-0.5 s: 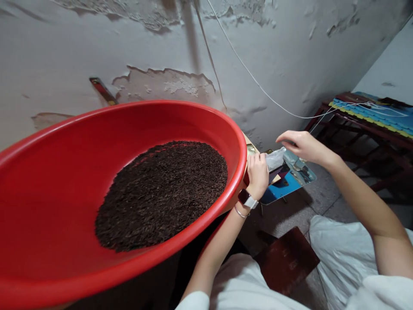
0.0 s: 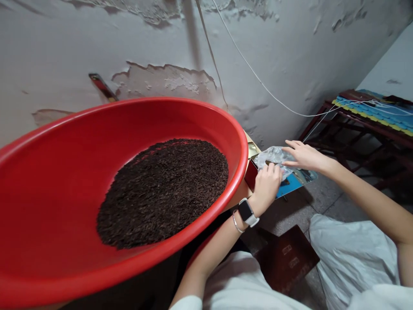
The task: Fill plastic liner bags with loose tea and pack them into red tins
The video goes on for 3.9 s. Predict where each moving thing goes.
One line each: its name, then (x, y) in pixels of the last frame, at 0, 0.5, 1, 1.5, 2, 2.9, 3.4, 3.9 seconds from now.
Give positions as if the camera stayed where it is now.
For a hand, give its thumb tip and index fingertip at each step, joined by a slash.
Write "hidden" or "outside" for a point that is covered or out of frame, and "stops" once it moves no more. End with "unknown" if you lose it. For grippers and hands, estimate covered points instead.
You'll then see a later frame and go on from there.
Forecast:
open red tea tin: (259, 173) (268, 171) (267, 168) (267, 169) (268, 168) (267, 169) (287, 190) (187, 116)
clear plastic liner bag: (274, 158) (269, 160) (267, 161) (267, 163) (268, 162) (269, 163) (291, 184) (181, 85)
left hand: (281, 173)/(277, 173) (275, 168)/(258, 153) (274, 172)/(251, 153) (275, 176)/(249, 158) (273, 176)/(251, 157) (271, 180)/(252, 160) (289, 214)/(262, 176) (172, 166)/(98, 92)
right hand: (282, 164)/(280, 150) (281, 156)/(272, 151) (271, 154)/(273, 157) (278, 157)/(284, 162) (282, 155)/(285, 159) (278, 161)/(278, 162) unknown

